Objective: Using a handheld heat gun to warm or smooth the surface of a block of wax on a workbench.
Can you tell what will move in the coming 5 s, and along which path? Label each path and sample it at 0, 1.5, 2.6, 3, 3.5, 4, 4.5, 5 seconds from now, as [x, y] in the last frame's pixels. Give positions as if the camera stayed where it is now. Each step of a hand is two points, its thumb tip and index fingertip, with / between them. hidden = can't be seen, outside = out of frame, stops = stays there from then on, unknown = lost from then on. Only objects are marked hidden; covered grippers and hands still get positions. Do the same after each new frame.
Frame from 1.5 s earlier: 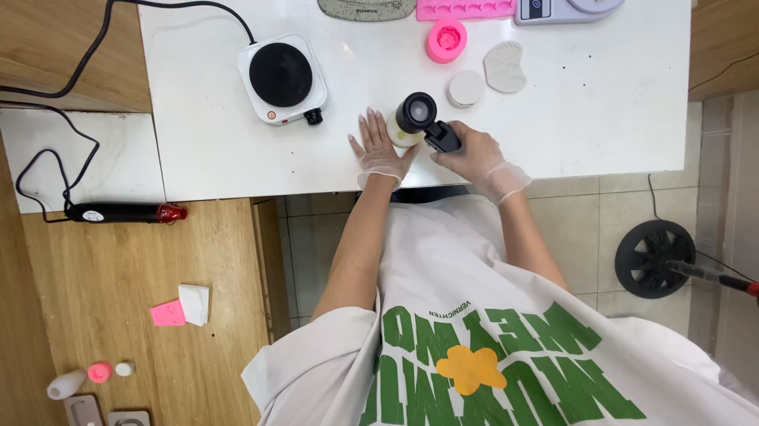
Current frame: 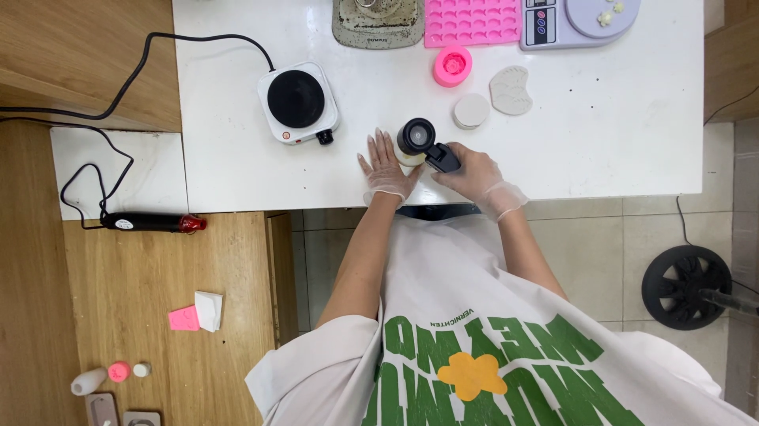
black handheld fan-like blower: [432, 149] [427, 166] [425, 170] [428, 173] [421, 175] [424, 179] [420, 160] [433, 178]
right hand: [434, 178]/[444, 152] [422, 196]/[436, 177] [435, 178]/[423, 178] [436, 190]/[427, 177] [435, 188]/[424, 187] [437, 191]/[426, 187] [429, 172]/[425, 164] [445, 186]/[441, 179]

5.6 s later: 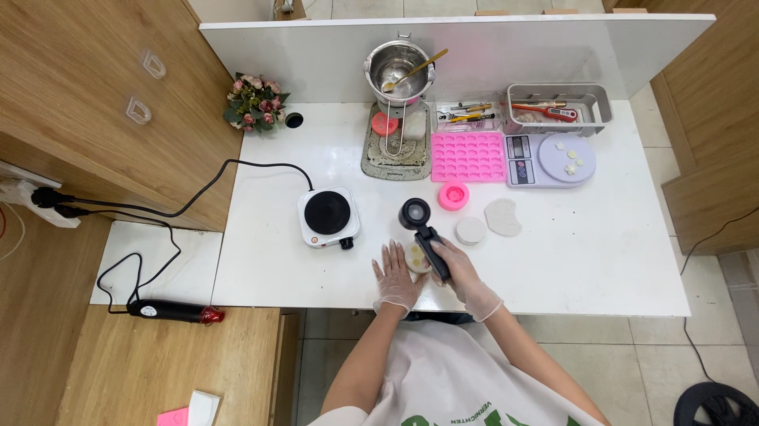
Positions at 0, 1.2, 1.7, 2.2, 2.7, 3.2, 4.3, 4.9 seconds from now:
black handheld fan-like blower: [423, 234] [426, 271] [438, 260] [421, 269] [440, 254] [428, 261] [444, 268] [442, 260]
right hand: [431, 241]/[430, 237] [435, 276]/[431, 271] [447, 268]/[443, 263] [431, 275]/[426, 271] [447, 263]/[442, 260] [437, 270]/[436, 262] [453, 277]/[450, 271] [447, 269]/[448, 263]

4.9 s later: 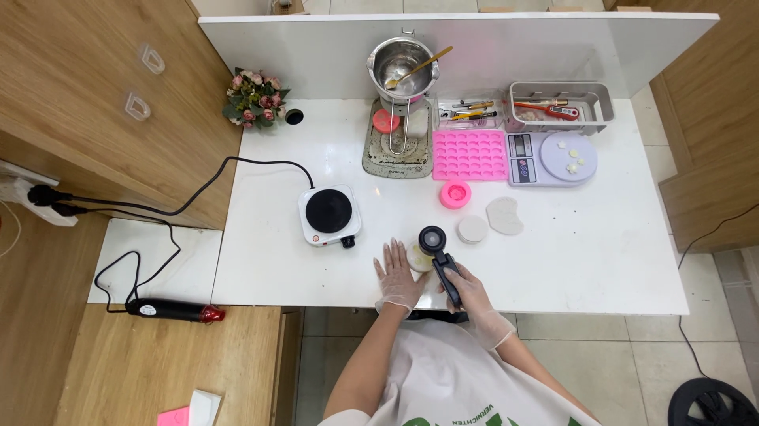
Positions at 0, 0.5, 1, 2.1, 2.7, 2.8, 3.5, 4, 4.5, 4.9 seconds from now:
black handheld fan-like blower: [442, 260] [431, 266] [439, 268] [433, 259] [437, 251] [435, 256] [434, 260] [437, 262] [436, 261] [422, 256]
right hand: [448, 269]/[449, 263] [438, 282]/[433, 265] [444, 284]/[439, 273] [433, 276]/[431, 267] [431, 267]/[428, 270] [429, 272]/[429, 275] [432, 275]/[430, 277] [438, 274]/[434, 279] [437, 273]/[432, 276] [423, 270]/[419, 273]

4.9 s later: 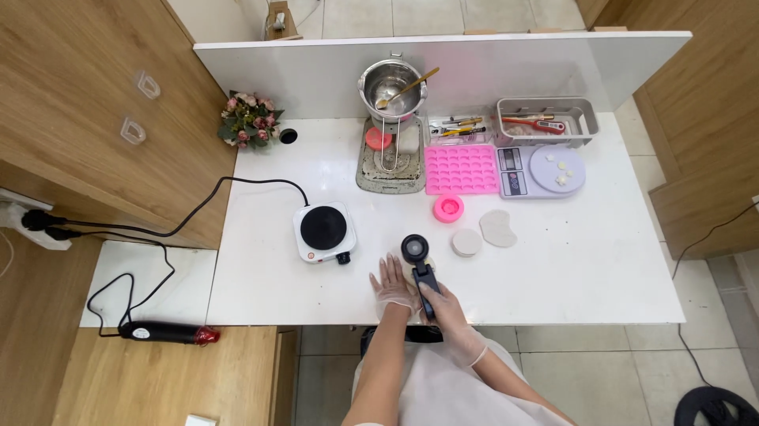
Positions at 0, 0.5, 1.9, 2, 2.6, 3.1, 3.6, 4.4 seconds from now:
black handheld fan-like blower: [422, 272] [415, 279] [420, 282] [423, 280] [412, 287] [418, 286] stops
left hand: [416, 294]/[392, 259] [401, 288]/[393, 255] [412, 289]/[392, 261] [418, 290]/[392, 259] [407, 293]/[395, 262] stops
right hand: [425, 287]/[420, 290] [418, 293]/[415, 291] [425, 295]/[423, 293] [429, 294]/[427, 293] [421, 303]/[417, 299] stops

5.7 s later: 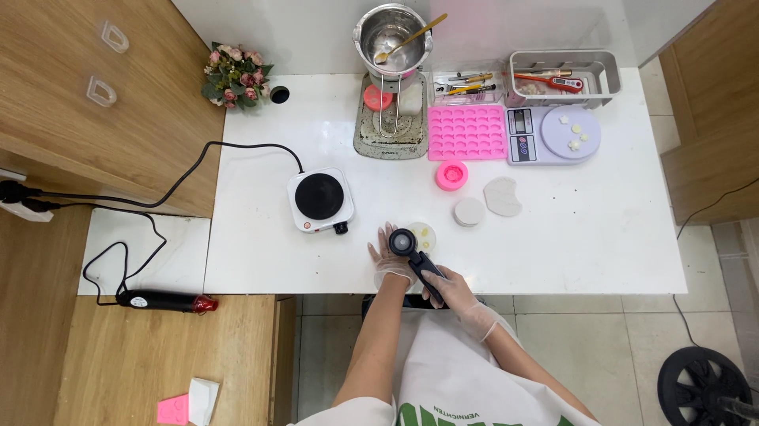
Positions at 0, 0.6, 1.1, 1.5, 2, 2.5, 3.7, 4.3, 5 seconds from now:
black handheld fan-like blower: [417, 260] [413, 263] [427, 247] [424, 258] [422, 252] [425, 252] [416, 259] [421, 257] [423, 255]
right hand: [427, 274]/[424, 274] [425, 273]/[420, 273] [436, 260]/[434, 261] [436, 266]/[433, 273] [427, 266]/[427, 266] [432, 265]/[433, 265] [428, 270]/[426, 268] [435, 268]/[432, 267] [431, 267]/[432, 265]

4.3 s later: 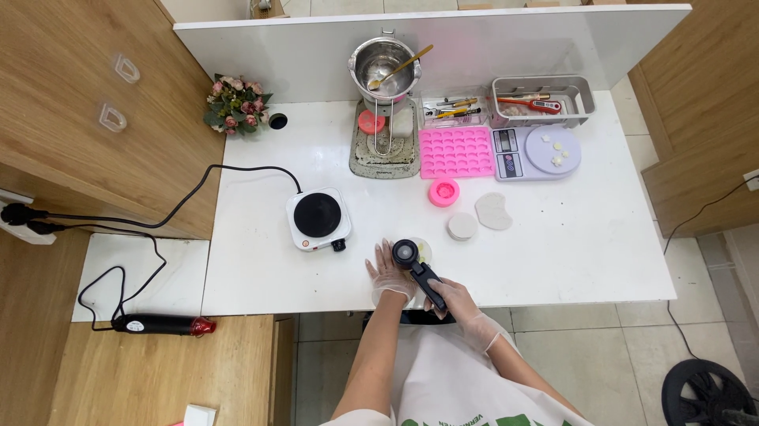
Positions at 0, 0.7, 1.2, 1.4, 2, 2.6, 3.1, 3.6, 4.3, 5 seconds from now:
black handheld fan-like blower: [419, 271] [420, 270] [413, 274] [420, 269] [422, 269] [426, 271] [431, 279] [437, 273] [427, 271] [421, 260]
right hand: [432, 281]/[429, 282] [428, 280]/[429, 279] [422, 294]/[425, 287] [426, 288]/[425, 279] [426, 281]/[427, 288] [429, 282]/[429, 289] [436, 290]/[435, 295] [443, 283]/[443, 288] [432, 283]/[433, 283] [426, 269]/[428, 275]

